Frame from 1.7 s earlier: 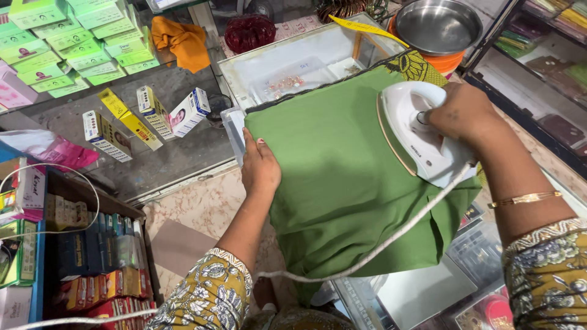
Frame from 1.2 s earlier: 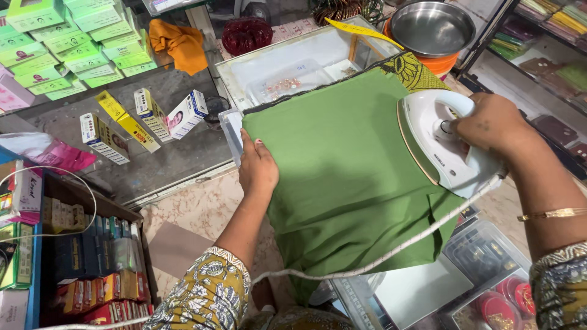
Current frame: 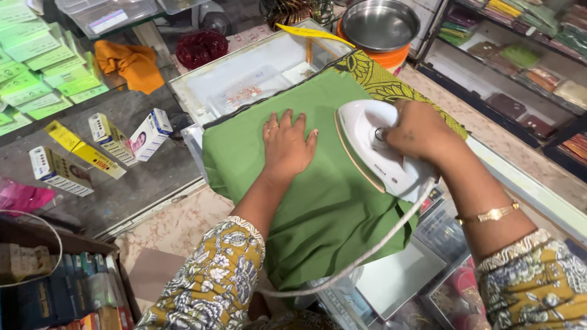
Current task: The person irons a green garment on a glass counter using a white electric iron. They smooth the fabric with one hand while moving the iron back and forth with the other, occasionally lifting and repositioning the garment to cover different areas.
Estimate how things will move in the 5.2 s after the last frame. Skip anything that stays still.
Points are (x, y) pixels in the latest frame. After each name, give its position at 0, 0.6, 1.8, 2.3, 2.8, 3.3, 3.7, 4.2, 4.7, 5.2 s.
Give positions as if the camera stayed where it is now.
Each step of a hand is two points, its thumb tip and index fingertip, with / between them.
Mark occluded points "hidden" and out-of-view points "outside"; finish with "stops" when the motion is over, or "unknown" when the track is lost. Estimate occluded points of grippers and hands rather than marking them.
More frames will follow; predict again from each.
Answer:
white electric iron: (382, 149) (462, 138) (560, 178) (577, 179) stops
green garment: (307, 174) (319, 173) (327, 172) (327, 169) (324, 163) (332, 158) (341, 167) (335, 163) (342, 168) (350, 136)
left hand: (314, 134)/(302, 116) (382, 218)/(370, 191) (410, 210)/(420, 202) (418, 208)/(420, 199) (417, 189)/(418, 179) (343, 92)/(325, 73) (338, 86)/(323, 70) (329, 80)/(327, 72) (336, 89)/(330, 75) (344, 13)/(332, 10)
right hand: (384, 136)/(393, 123) (481, 136)/(496, 129) (521, 208)/(534, 212) (523, 263)/(538, 267) (416, 164)/(410, 171) (415, 143)/(426, 147) (412, 153)/(446, 158) (422, 157)/(434, 150) (411, 151)/(442, 148) (461, 93)/(500, 74)

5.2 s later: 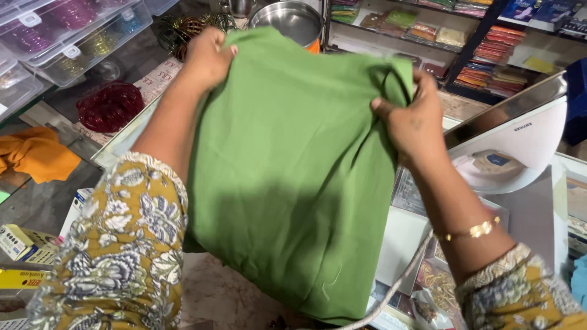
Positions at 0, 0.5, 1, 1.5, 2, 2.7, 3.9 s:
green garment: (292, 170) (302, 156) (303, 169) (288, 169) (281, 181) (270, 186) (263, 193)
left hand: (235, 49)/(221, 49) (263, 25)/(254, 18) (260, 64)/(243, 60) (226, 112)/(217, 125) (200, 149)/(194, 144) (157, 174)/(148, 158) (294, 152)/(284, 135)
right hand: (375, 102)/(401, 73) (379, 73)/(403, 44) (389, 85)/(415, 76) (378, 174)/(399, 151) (368, 203)/(377, 205) (333, 273)/(345, 228) (468, 205)/(519, 201)

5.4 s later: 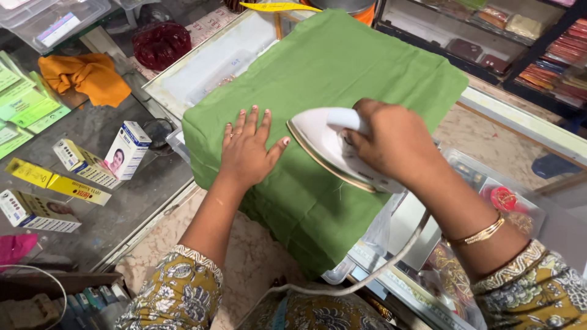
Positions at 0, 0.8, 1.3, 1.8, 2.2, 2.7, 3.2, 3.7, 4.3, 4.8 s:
white electric iron: (343, 149) (380, 122) (356, 153) (366, 144) (324, 152) (291, 111) (317, 134) (343, 120) (362, 132) (359, 152)
left hand: (286, 140)/(266, 111) (264, 152)/(245, 123) (287, 160)/(249, 131) (284, 164)/(239, 140) (285, 167)/(241, 140) (295, 170)/(241, 138) (272, 167)/(234, 141) (271, 167)/(235, 141) (289, 157)/(250, 133) (287, 156)/(251, 133)
right hand: (348, 133)/(361, 123) (381, 107)/(394, 93) (365, 142)/(377, 124) (366, 137)/(379, 118) (318, 134)/(327, 120) (280, 92)/(288, 78) (309, 119)/(316, 104) (336, 106)/(344, 89) (362, 117)/(371, 101) (357, 141)/(368, 124)

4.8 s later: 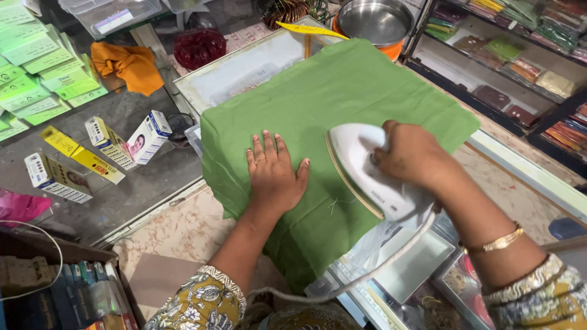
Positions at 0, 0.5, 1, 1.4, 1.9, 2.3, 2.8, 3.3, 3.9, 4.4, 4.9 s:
white electric iron: (374, 171) (369, 166) (329, 210) (308, 170) (283, 137) (290, 151) (343, 131) (362, 129) (324, 153) (318, 139) (314, 156)
left hand: (306, 163)/(276, 136) (285, 158)/(255, 133) (263, 154)/(238, 134) (254, 155)/(224, 141) (253, 155)/(229, 139) (237, 140)/(227, 131) (269, 140)/(263, 130) (269, 141)/(262, 130) (261, 142)/(262, 131) (257, 143)/(258, 131) (257, 143)/(254, 132)
right hand: (375, 157)/(388, 143) (374, 149)/(383, 137) (338, 195)/(346, 184) (313, 147)/(316, 138) (286, 117)/(287, 105) (293, 127)/(295, 119) (346, 112)/(352, 100) (363, 112)/(371, 99) (325, 134)/(334, 120) (321, 124)/(327, 109) (319, 133)/(325, 123)

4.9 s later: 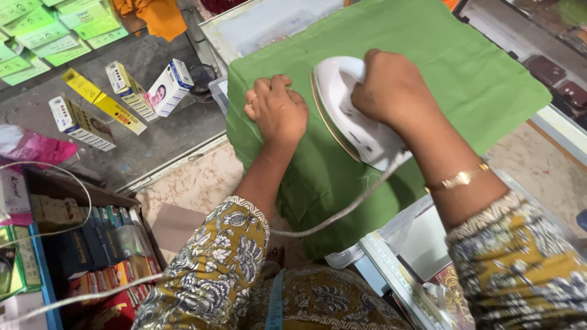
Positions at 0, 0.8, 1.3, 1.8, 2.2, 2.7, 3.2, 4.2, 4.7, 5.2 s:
white electric iron: (356, 113) (351, 128) (408, 114) (443, 97) (398, 117) (356, 94) (343, 79) (451, 84) (399, 125) (442, 92)
left hand: (290, 95)/(289, 82) (289, 93)/(287, 81) (287, 91)/(284, 78) (287, 90)/(283, 78) (287, 90)/(283, 76) (289, 92)/(272, 73) (291, 91)/(272, 74) (291, 91)/(272, 72) (292, 90)/(274, 71) (303, 89)/(275, 71)
right hand: (366, 86)/(373, 76) (360, 103)/(363, 90) (423, 90)/(432, 79) (453, 77)/(464, 62) (402, 94)/(415, 83) (364, 65)/(367, 58) (348, 54)/(352, 43) (463, 65)/(473, 55) (407, 103)/(420, 93) (446, 70)/(462, 56)

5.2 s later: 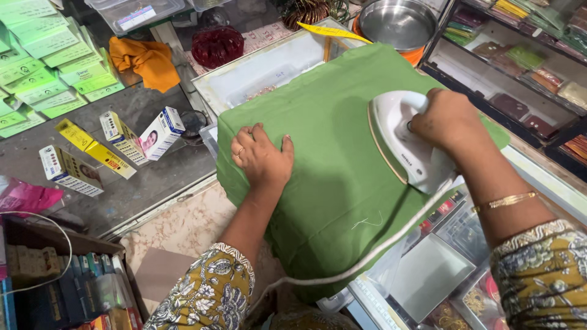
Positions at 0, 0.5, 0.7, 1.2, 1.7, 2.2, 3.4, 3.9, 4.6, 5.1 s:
white electric iron: (412, 140) (396, 147) (370, 185) (412, 184) (429, 174) (407, 154) (398, 156) (386, 171) (379, 185) (417, 162)
green garment: (343, 163) (343, 163) (343, 163) (343, 163) (348, 152) (355, 148) (340, 136) (334, 146) stops
left hand: (287, 140)/(261, 125) (290, 140)/(265, 125) (290, 140)/(264, 123) (290, 136)/(263, 121) (253, 105)/(232, 97) (283, 94)/(268, 88) (341, 240)/(344, 230) (319, 212)/(320, 197) (307, 160)/(285, 136) (348, 184)/(327, 154)
right hand: (413, 123)/(426, 110) (397, 131)/(410, 118) (375, 170)/(383, 157) (417, 170)/(433, 156) (438, 163)/(453, 153) (418, 139)/(431, 129) (407, 140)/(422, 126) (395, 158)/(408, 144) (384, 168)/(394, 156) (426, 146)/(437, 133)

